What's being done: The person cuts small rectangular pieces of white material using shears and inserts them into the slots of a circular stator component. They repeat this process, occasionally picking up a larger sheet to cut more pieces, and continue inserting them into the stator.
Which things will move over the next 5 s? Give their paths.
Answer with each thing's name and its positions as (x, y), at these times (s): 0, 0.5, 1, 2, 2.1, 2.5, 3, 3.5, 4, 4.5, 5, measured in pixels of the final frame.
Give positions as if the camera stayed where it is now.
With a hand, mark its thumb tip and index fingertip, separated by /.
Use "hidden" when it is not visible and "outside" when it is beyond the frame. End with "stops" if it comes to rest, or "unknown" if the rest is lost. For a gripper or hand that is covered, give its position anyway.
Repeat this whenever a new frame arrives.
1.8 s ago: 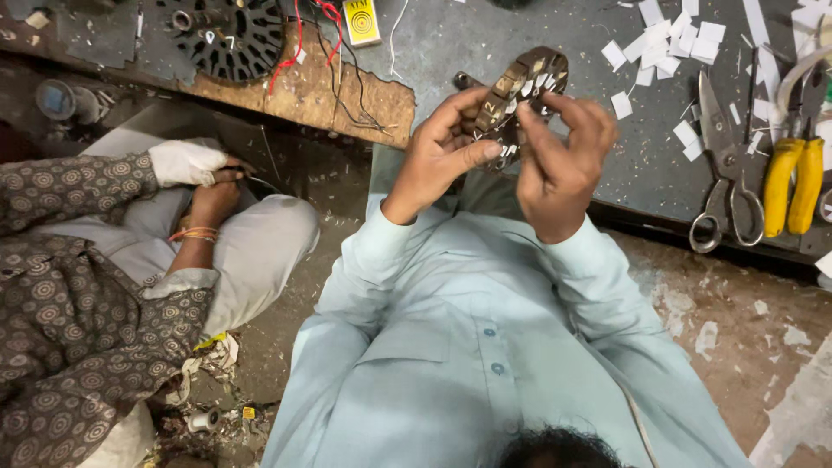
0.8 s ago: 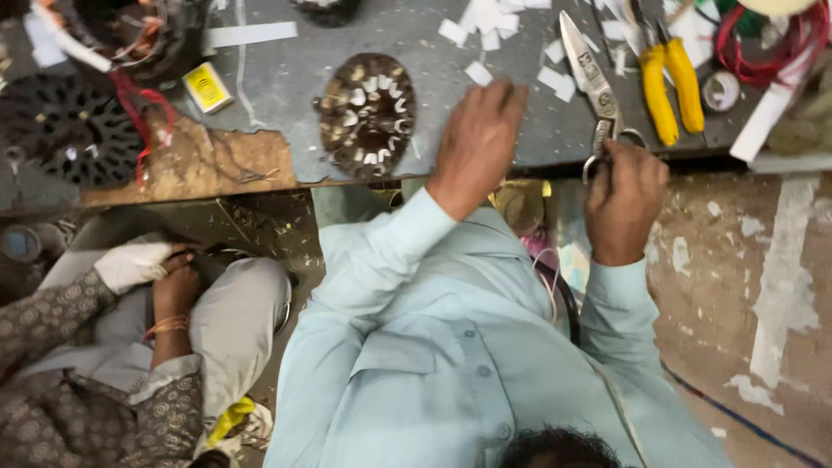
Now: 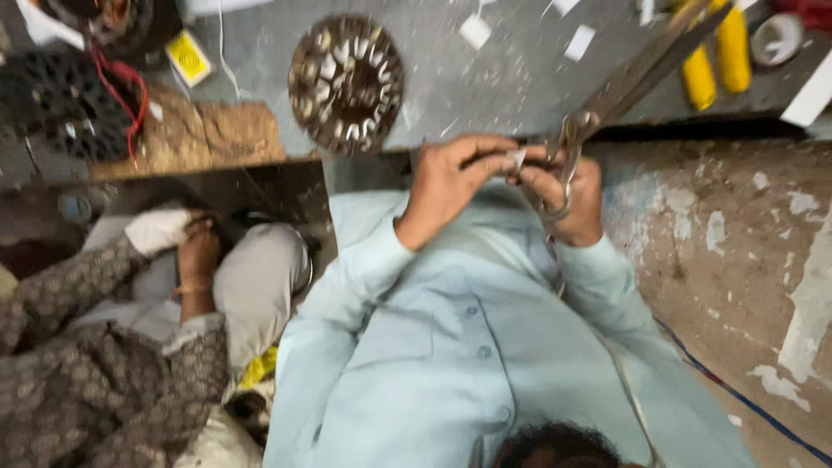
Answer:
large metal shears: (588, 124) (506, 185) (481, 201) (443, 205) (424, 230) (449, 207) (627, 42) stops
small white insulation piece: (516, 159) (480, 156) (437, 156) (403, 190) (387, 183) (378, 178) (462, 199) (449, 191) (439, 196) (437, 154) (355, 112)
left hand: (505, 164)/(508, 148) (468, 159)/(471, 140) (423, 158)/(422, 135) (388, 202)/(385, 186) (364, 197)/(358, 170) (352, 196)/(346, 171) (445, 204)/(445, 189) (424, 199)/(425, 187) (416, 206)/(413, 190) (400, 167)/(351, 133) (337, 141)/(316, 115)
right hand: (525, 177)/(520, 163) (493, 244)/(490, 225) (487, 247)/(497, 238) (446, 267)/(440, 243) (450, 286)/(439, 259) (462, 259)/(471, 249) (562, 142)/(565, 138) (456, 185)/(455, 178) (448, 189)/(447, 177) (439, 165)/(440, 153) (345, 123)/(350, 110)

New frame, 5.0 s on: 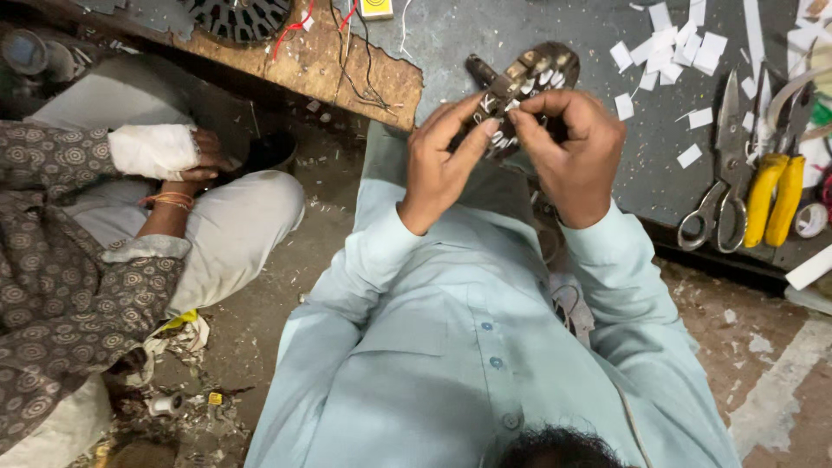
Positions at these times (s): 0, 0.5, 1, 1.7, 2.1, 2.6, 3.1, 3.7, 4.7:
slotted stator with white lettering: (526, 91) (510, 86) (511, 87) (511, 85) (533, 101) stops
large metal shears: (728, 162) (728, 162) (728, 162) (728, 162) (728, 162) (707, 194) (669, 215) (564, 249) (651, 224)
small white insulation piece: (699, 118) (699, 118) (699, 118) (699, 118) (699, 118) (652, 174) (604, 230) (582, 184) hidden
left hand: (492, 124)/(486, 91) (491, 115)/(493, 84) (488, 117)/(486, 81) (492, 102)/(491, 79) (510, 143)/(511, 149) (703, 114)/(706, 108) (598, 231)/(608, 217) (577, 185)/(581, 162) (563, 240)/(595, 228)
right hand: (517, 111)/(532, 103) (510, 94)/(527, 93) (517, 84)/(539, 53) (516, 71)/(542, 37) (661, 165)/(662, 150) (671, 241)/(701, 230) (607, 245)/(601, 236) (575, 324)/(542, 282) (572, 241)/(576, 238)

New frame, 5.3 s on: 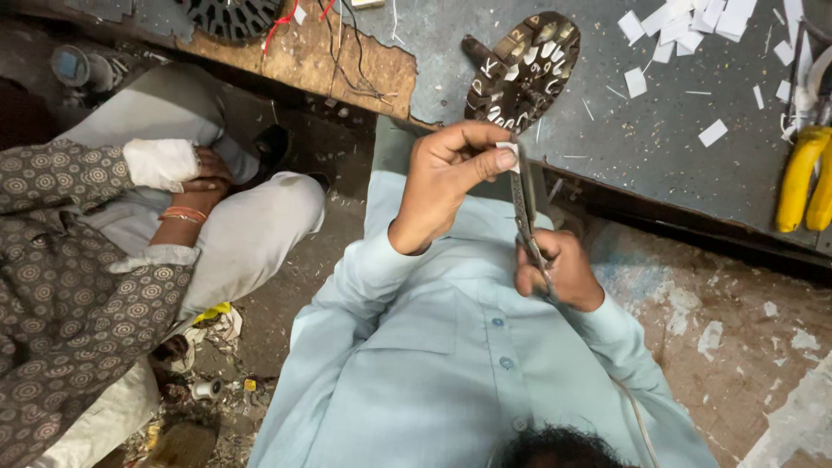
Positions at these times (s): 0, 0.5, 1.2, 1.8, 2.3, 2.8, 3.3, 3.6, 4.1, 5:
slotted stator with white lettering: (523, 75) (523, 75) (523, 75) (523, 75) (500, 65) (503, 73) (497, 69) (501, 73) (548, 140) (494, 175)
large metal shears: (525, 224) (739, 153) (748, 125) stops
small white insulation piece: (508, 156) (554, 202) (544, 191) (507, 94) hidden hidden hidden hidden hidden hidden
left hand: (506, 157)/(508, 138) (537, 203)/(541, 178) (527, 192)/(541, 182) (470, 129)/(444, 92) (467, 84)/(477, 48) (474, 90)/(479, 54) (472, 80)/(478, 49) (474, 79)/(477, 50) (533, 203)/(533, 180) (456, 208)/(453, 194)
right hand: (507, 283)/(526, 268) (719, 211)/(740, 200) (555, 185)/(561, 178) (508, 106)/(518, 91) (482, 70)/(498, 60) (512, 51)/(517, 19) (501, 61)/(512, 14) (500, 54)/(516, 10) (593, 151)/(613, 143) (538, 205)/(542, 214)

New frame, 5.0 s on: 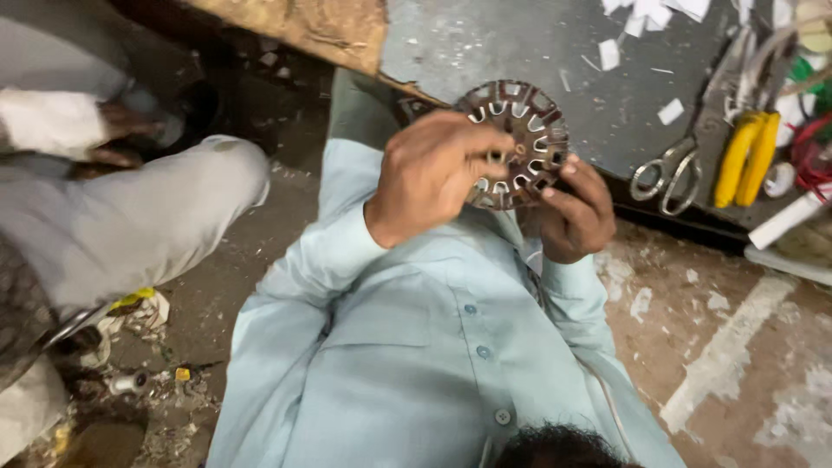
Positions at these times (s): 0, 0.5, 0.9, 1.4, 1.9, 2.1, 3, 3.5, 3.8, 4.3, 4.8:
slotted stator with white lettering: (514, 143) (262, 256) (196, 340) (134, 415) hidden hidden hidden hidden hidden hidden hidden
brown stator with white slot liners: outside outside outside outside outside outside outside outside (501, 37) (426, 194) (436, 203)
pile of white insulation pieces: (654, 12) (654, 12) (654, 12) (654, 12) (654, 12) (654, 12) (654, 12) (654, 12) (654, 12) (691, 76) (730, 141)
left hand: (495, 158)/(501, 138) (251, 299)/(241, 284) (190, 341)/(183, 341) (101, 442)/(108, 432) outside (9, 465)/(4, 465) (389, 203)/(386, 197) unknown
right hand: (544, 181)/(551, 189) (461, 187)/(458, 179) (464, 161)/(461, 149) (464, 133)/(458, 118) (439, 156)/(432, 141) (449, 154)/(441, 136) (579, 173)/(577, 156) (619, 227)/(628, 225) (644, 209)/(657, 205) (642, 177)/(658, 140) (673, 181)/(685, 151)

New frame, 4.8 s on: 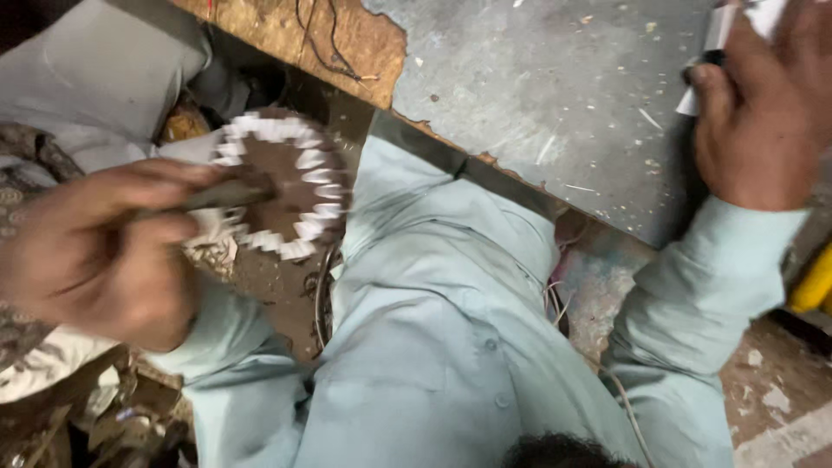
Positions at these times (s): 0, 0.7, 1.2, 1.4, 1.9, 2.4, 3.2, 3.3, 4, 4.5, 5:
brown stator with white slot liners: (279, 182) (394, 114) (483, 124) (477, 114) (490, 122) (576, 135) (560, 105) (556, 113) (585, 75) (607, 87) (717, 147)
roll of masking tape: hidden hidden outside outside outside outside outside outside (693, 64) (515, 60) (515, 60)
pile of white insulation pieces: (754, 20) outside outside outside outside stops
left hand: (175, 207)/(174, 196) (346, 95)/(343, 79) (450, 103)/(455, 83) (441, 102)/(444, 83) (452, 101)/(454, 82) (513, 98)/(519, 60) (533, 155)/(549, 110) (534, 151)/(552, 108) (429, 98)/(409, 47) (417, 111)/(403, 77) (608, 120)/(639, 95)
right hand: (708, 97)/(728, 37) (598, 226)/(628, 225) (652, 156)/(680, 132) (692, 77)/(688, 26) (738, 103)/(769, 36) (538, 196)/(659, 124) outside outside (635, 133)/(678, 95) (533, 155)/(659, 16) (659, 248)/outside

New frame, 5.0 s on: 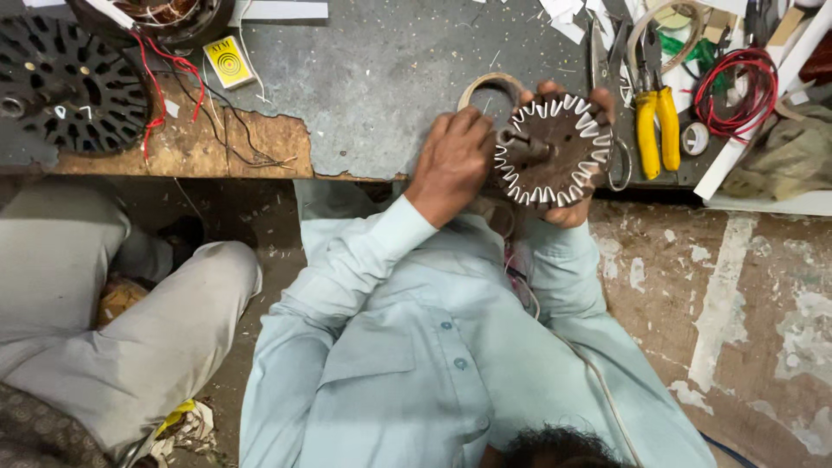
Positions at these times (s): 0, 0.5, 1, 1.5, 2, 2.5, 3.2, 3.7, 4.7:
brown stator with white slot liners: (553, 149) (474, 149) (448, 164) (451, 166) (447, 158) (450, 156) (461, 162) (446, 148) (436, 138)
left hand: (482, 157)/(494, 135) (390, 195)/(384, 167) (376, 193)/(363, 161) (381, 190)/(369, 163) (370, 177)/(364, 153) (377, 178)/(370, 151) (400, 185)/(383, 167) (367, 166)/(366, 156) (353, 153)/(357, 129)
right hand: (548, 222)/(597, 91) (467, 222)/(498, 97) (436, 234)/(459, 123) (445, 233)/(461, 116) (435, 226)/(453, 112) (443, 223)/(459, 105) (491, 209)/(456, 97) (442, 203)/(465, 71) (415, 208)/(446, 94)

